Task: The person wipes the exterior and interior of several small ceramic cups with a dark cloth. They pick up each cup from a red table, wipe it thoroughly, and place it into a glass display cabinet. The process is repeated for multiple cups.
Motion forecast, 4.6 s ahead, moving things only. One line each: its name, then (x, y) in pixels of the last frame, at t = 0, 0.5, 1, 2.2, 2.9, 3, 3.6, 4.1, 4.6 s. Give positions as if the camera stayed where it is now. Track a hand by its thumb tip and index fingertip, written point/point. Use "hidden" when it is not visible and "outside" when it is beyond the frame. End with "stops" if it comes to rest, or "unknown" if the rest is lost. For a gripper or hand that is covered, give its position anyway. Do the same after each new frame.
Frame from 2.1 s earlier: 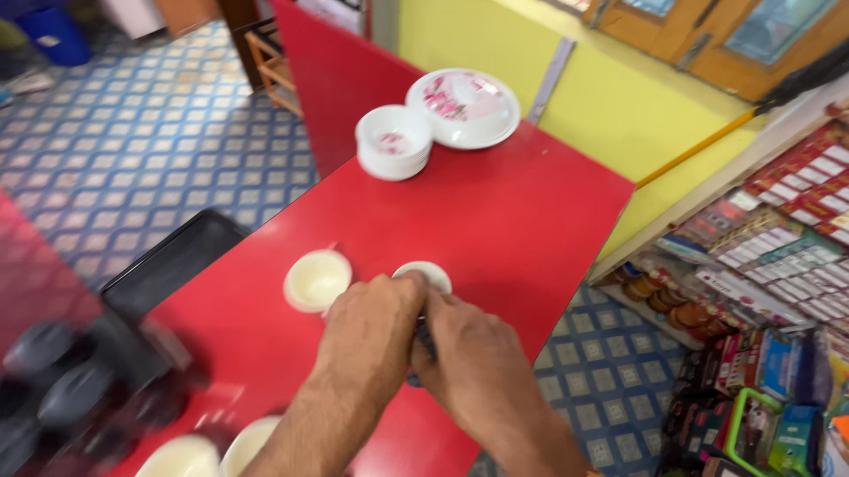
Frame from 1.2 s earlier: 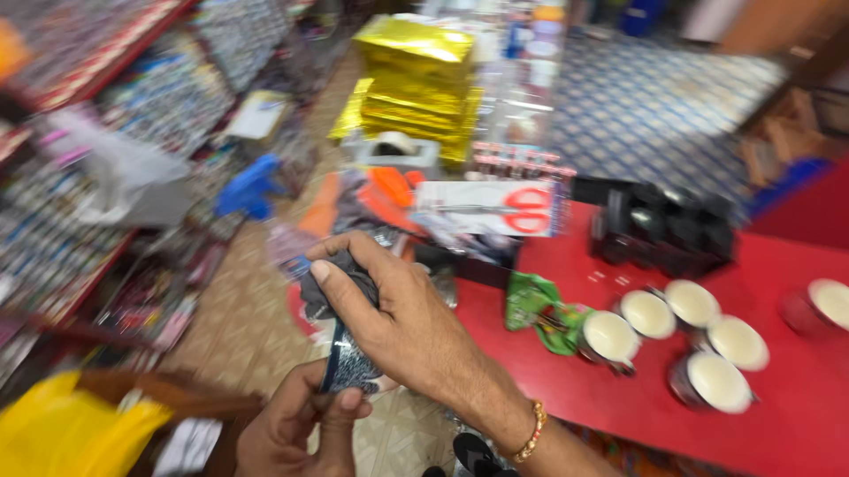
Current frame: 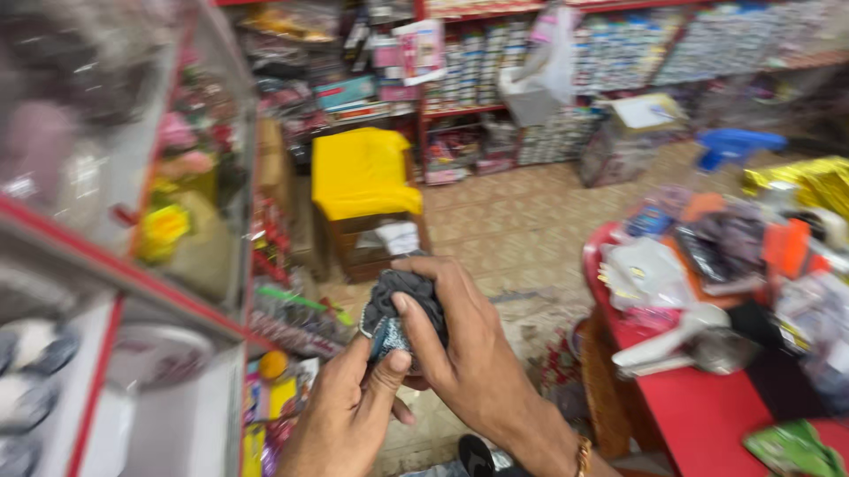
white cup with blue pattern: (386, 337) (199, 458) (155, 473) outside outside outside outside (205, 463) outside
dark grey cloth: (406, 299) (176, 457) outside outside (246, 387) (238, 381) (266, 406) (222, 393) (290, 466)
left hand: (403, 351)/(414, 339) (251, 436)/(271, 425) outside outside/(200, 464) (261, 458)/(143, 456) (285, 438)/(160, 457) (272, 438)/outside (276, 470)/(141, 425) outside/(164, 447)
right hand: (407, 308)/(410, 267) outside/(179, 441) outside outside (257, 387)/(224, 397) (264, 375)/(231, 384) (275, 425)/(237, 405) (282, 430)/(227, 434) outside

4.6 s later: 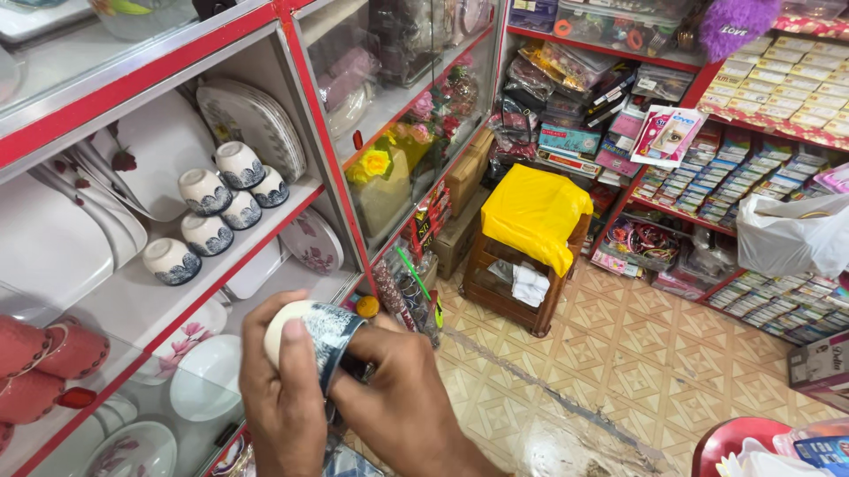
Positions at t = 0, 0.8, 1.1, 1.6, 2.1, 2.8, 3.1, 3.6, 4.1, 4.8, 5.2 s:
white cup with blue pattern: (313, 343) (260, 285) (233, 256) (181, 231) (177, 221) (177, 215) (178, 213) (178, 213) (178, 213) hidden hidden
dark grey cloth: (356, 367) (308, 319) (265, 277) (224, 277) (222, 268) (231, 266) (206, 246) (204, 251) (295, 310) outside outside
left hand: (297, 322)/(303, 295) (270, 293)/(249, 245) (238, 271)/(201, 217) (200, 246)/(157, 206) (193, 237)/(155, 194) (195, 232)/(140, 195) (181, 247)/(181, 240) (210, 278)/(194, 259) (272, 284)/(279, 270) outside outside
right hand: (329, 372)/(321, 345) (268, 334)/(264, 251) (230, 291)/(247, 232) (228, 290)/(215, 227) (225, 277)/(209, 218) (232, 276)/(226, 216) (202, 207)/(195, 208) (198, 249)/(188, 225) (255, 334)/(270, 289) outside outside

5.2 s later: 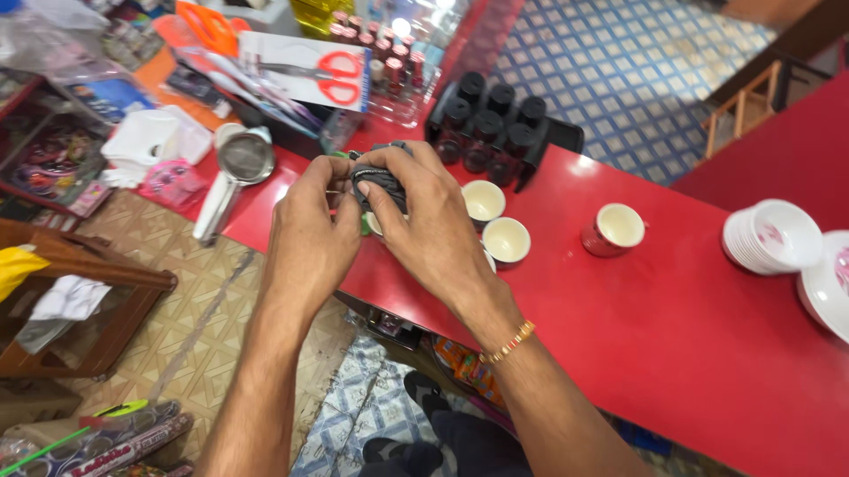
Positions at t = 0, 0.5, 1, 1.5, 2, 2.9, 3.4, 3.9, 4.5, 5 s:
white cup with blue pattern: (373, 223) (401, 219) (232, 217) outside outside outside outside outside outside outside
dark grey cloth: (378, 179) (434, 210) (243, 193) outside outside outside outside outside outside outside
left hand: (351, 192)/(354, 172) (391, 236)/(395, 235) (235, 240)/(226, 210) outside outside outside outside outside outside outside
right hand: (366, 189)/(367, 169) (426, 208)/(426, 194) (236, 180)/(225, 154) outside outside outside outside outside outside outside

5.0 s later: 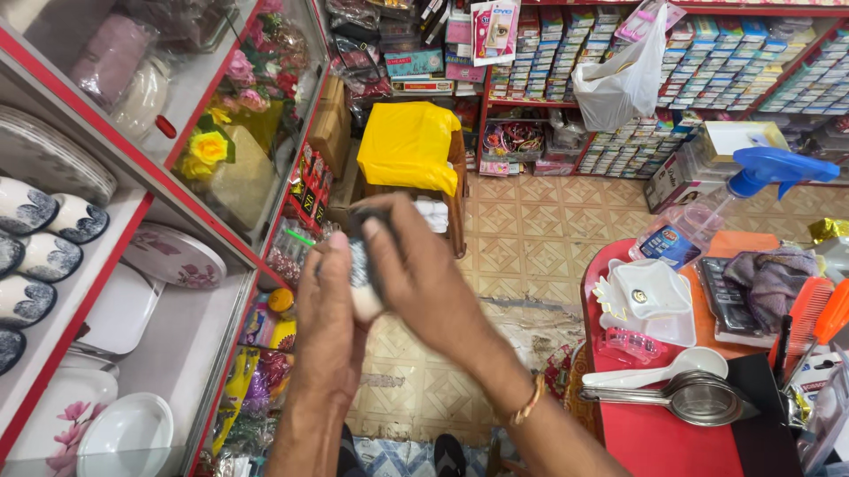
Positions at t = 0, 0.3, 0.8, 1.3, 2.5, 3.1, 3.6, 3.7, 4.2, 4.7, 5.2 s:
white cup with blue pattern: (361, 278) (317, 256) (367, 263) (398, 231) (315, 115) (289, 96) (304, 129) (325, 145) (354, 142) (346, 179) (360, 179)
dark grey cloth: (371, 238) (334, 271) (418, 264) (441, 234) (354, 116) (315, 70) (358, 136) (382, 114) (417, 161) (407, 195) (422, 135)
left hand: (328, 246)/(357, 248) (292, 244)/(326, 253) (380, 250)/(358, 224) (382, 205)/(406, 197) (303, 111)/(347, 91) (258, 100)/(307, 77) (229, 115)/(300, 91) (240, 129)/(296, 107) (379, 146)/(330, 130) (394, 203)/(315, 142) (356, 206)/(333, 131)
right hand: (370, 231)/(363, 217) (334, 310)/(319, 281) (417, 234)/(399, 224) (437, 206)/(426, 199) (337, 143)/(331, 103) (276, 134)/(248, 96) (359, 113)/(342, 83) (383, 92)/(357, 76) (421, 159)/(402, 136) (414, 177)/(407, 156) (422, 171)/(434, 128)

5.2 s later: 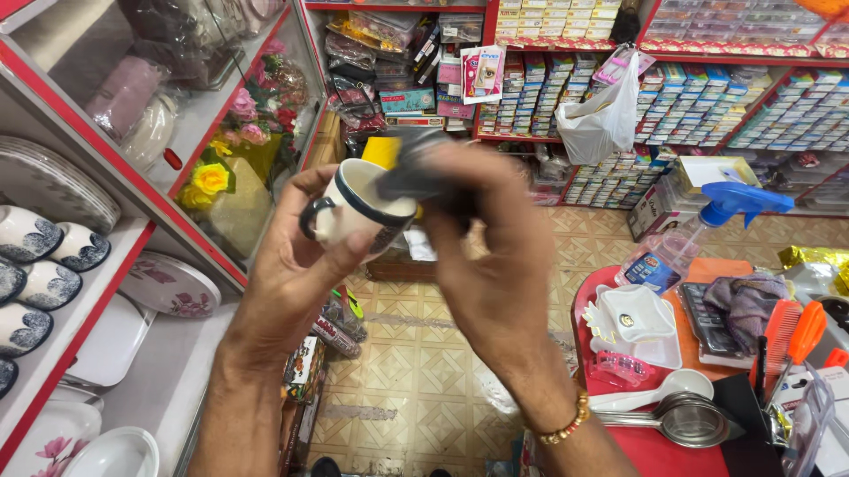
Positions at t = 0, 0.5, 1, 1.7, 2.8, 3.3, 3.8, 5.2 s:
white cup with blue pattern: (365, 208) (315, 206) (333, 204) (355, 236) (281, 210) (101, 285) outside outside
dark grey cloth: (422, 170) (342, 243) (361, 259) (402, 240) (380, 227) (177, 336) (86, 327) (56, 269)
left hand: (362, 232)/(341, 165) (291, 178)/(315, 162) (326, 175)/(342, 174) (351, 192)/(363, 218) (248, 217)/(277, 181) (103, 295)/(85, 258) (43, 329)/outside outside
right hand: (422, 201)/(432, 164) (330, 212)/(319, 201) (359, 208)/(345, 210) (363, 263)/(363, 262) (405, 208)/(381, 200) (169, 273)/(163, 304) (40, 276)/(34, 260) (44, 234)/(35, 211)

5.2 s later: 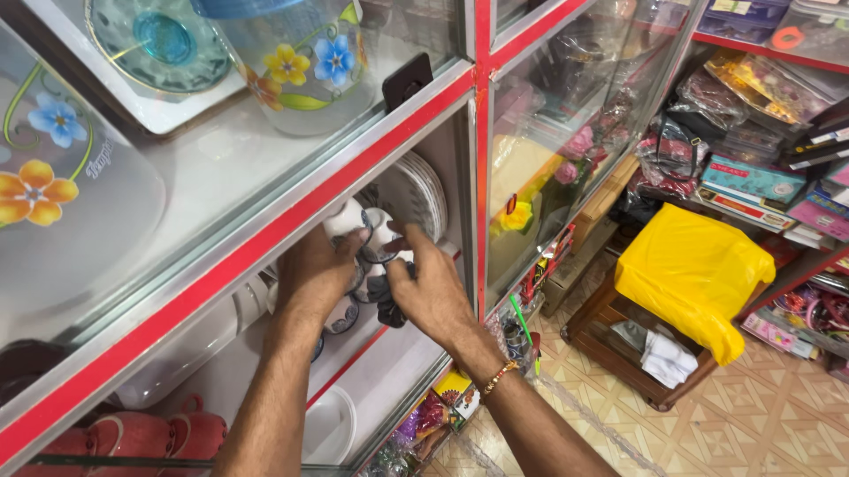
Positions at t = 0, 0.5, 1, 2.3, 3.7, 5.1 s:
white cup with blue pattern: (345, 221) (344, 266) hidden hidden hidden hidden
dark grey cloth: (389, 294) (407, 312) outside hidden hidden outside
left hand: (365, 231)/(339, 210) (394, 301)/(394, 291) outside unknown
right hand: (398, 260)/(397, 226) (441, 280)/(405, 267) outside unknown

